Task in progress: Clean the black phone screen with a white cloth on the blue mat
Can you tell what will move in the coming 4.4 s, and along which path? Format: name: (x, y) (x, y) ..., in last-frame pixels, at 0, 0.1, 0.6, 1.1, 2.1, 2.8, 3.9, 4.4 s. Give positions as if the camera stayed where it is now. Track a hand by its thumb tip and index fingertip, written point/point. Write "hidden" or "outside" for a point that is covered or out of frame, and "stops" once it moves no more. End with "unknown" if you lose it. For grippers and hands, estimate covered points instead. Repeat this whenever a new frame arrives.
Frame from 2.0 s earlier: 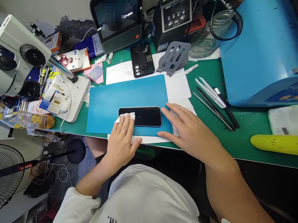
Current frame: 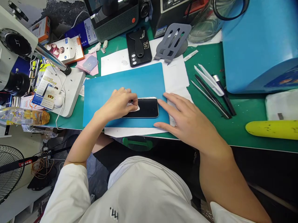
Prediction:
white cloth: (134, 108) (134, 109) (132, 103) (134, 103) (133, 100) (155, 110) (157, 105) (158, 111)
left hand: (135, 106)/(133, 109) (133, 105)/(131, 108) (134, 105)/(129, 105) (132, 105)/(126, 102) (131, 104)/(124, 98) (151, 111)/(145, 109) (154, 108)/(144, 109) (159, 114)/(147, 118)
right hand: (154, 124)/(155, 99) (154, 124)/(155, 100) (154, 123)/(155, 98) (154, 123)/(155, 99) (153, 124)/(155, 99) (154, 123)/(157, 96) (154, 123)/(160, 93) (153, 123)/(159, 94)

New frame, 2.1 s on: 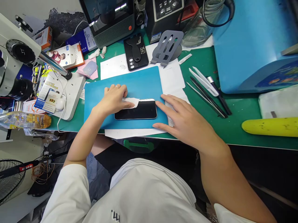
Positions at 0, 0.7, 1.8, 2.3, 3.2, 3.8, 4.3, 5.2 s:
white cloth: (132, 102) (153, 111) (156, 106) (156, 112) (110, 102) stops
left hand: (131, 106)/(123, 100) (150, 112)/(144, 110) (153, 109)/(143, 110) (158, 115)/(146, 119) (122, 123)/(118, 104) (122, 123)/(119, 106) stops
right hand: (152, 124)/(152, 100) (152, 124)/(154, 98) (153, 124)/(157, 95) (152, 124)/(157, 95) (130, 121)/(125, 102) (118, 119)/(114, 109) (116, 114)/(115, 109) (120, 106)/(117, 107)

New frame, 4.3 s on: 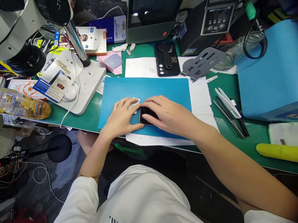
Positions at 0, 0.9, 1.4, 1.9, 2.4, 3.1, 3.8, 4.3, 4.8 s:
white cloth: (135, 102) (135, 101) (136, 101) (135, 101) (135, 102) (136, 99) (137, 101) (132, 103) (137, 95)
clear glass screen protector: (147, 113) (147, 113) (146, 118) (147, 118) (167, 116) (169, 113) (169, 106) (168, 94) (168, 94)
left hand: (143, 124)/(145, 107) (142, 125)/(145, 106) (143, 125)/(144, 107) (143, 124)/(145, 106) (144, 124)/(145, 105) (145, 122)/(146, 102) (147, 106)/(143, 105) (131, 105)/(129, 102) (132, 98)/(137, 91)
right hand: (144, 115)/(140, 109) (148, 107)/(141, 108) (141, 103)/(142, 108) (141, 101)/(143, 107) (184, 105)/(165, 99) (179, 126)/(181, 103) (193, 109)/(179, 104) (202, 100)/(188, 93) (192, 108)/(182, 102)

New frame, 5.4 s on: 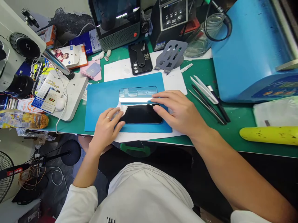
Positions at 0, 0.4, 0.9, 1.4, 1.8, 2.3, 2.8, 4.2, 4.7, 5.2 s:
white cloth: (122, 110) (127, 110) (123, 112) (124, 112) (124, 111) (124, 108) (124, 107) (124, 112) (124, 115) (127, 106)
left hand: (122, 121)/(124, 113) (133, 132)/(130, 111) (137, 133)/(127, 113) (136, 133)/(127, 113) (135, 131)/(126, 113) (136, 129)/(127, 110) (137, 129)/(127, 110) (133, 131)/(127, 115) (134, 133)/(127, 118) (141, 127)/(129, 109)
right hand: (155, 107)/(147, 103) (156, 117)/(152, 103) (153, 124)/(155, 101) (152, 127)/(155, 101) (155, 123)/(156, 100) unknown

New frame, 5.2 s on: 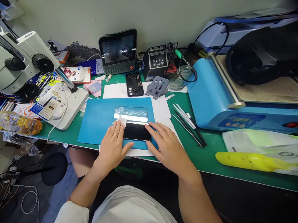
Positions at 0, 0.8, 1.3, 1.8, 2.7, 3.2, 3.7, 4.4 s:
white cloth: (122, 121) (122, 126) (136, 130) (136, 123) (140, 127) (146, 125) (124, 125) (131, 126)
left hand: (133, 143)/(124, 124) (133, 150)/(125, 128) (155, 167)/(137, 132) (149, 153)/(137, 127) (151, 167)/(142, 131) (161, 160)/(149, 130) (138, 156)/(127, 128) (142, 152)/(135, 132)
right hand: (147, 141)/(143, 125) (148, 141)/(144, 124) (148, 140)/(155, 119) (149, 141)/(154, 119) (149, 138)/(156, 115) (150, 137)/(154, 115) (151, 138)/(152, 117) (150, 139)/(152, 118)

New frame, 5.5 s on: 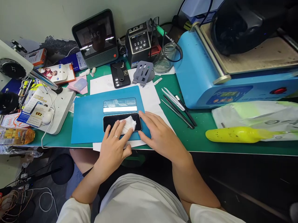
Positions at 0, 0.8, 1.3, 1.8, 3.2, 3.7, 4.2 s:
white cloth: (128, 125) (123, 123) (138, 123) (137, 122) (107, 129) (107, 118) (136, 113)
left hand: (123, 142)/(131, 130) (121, 140)/(128, 128) (133, 142)/(140, 129) (139, 143)/(140, 127) (121, 153)/(111, 132) (121, 138)/(111, 120) (155, 141)/(136, 116)
right hand: (140, 130)/(136, 110) (140, 130)/(137, 110) (143, 129)/(138, 109) (147, 126)/(139, 107) (145, 129)/(137, 113) (144, 129)/(138, 111) (145, 128)/(148, 106)

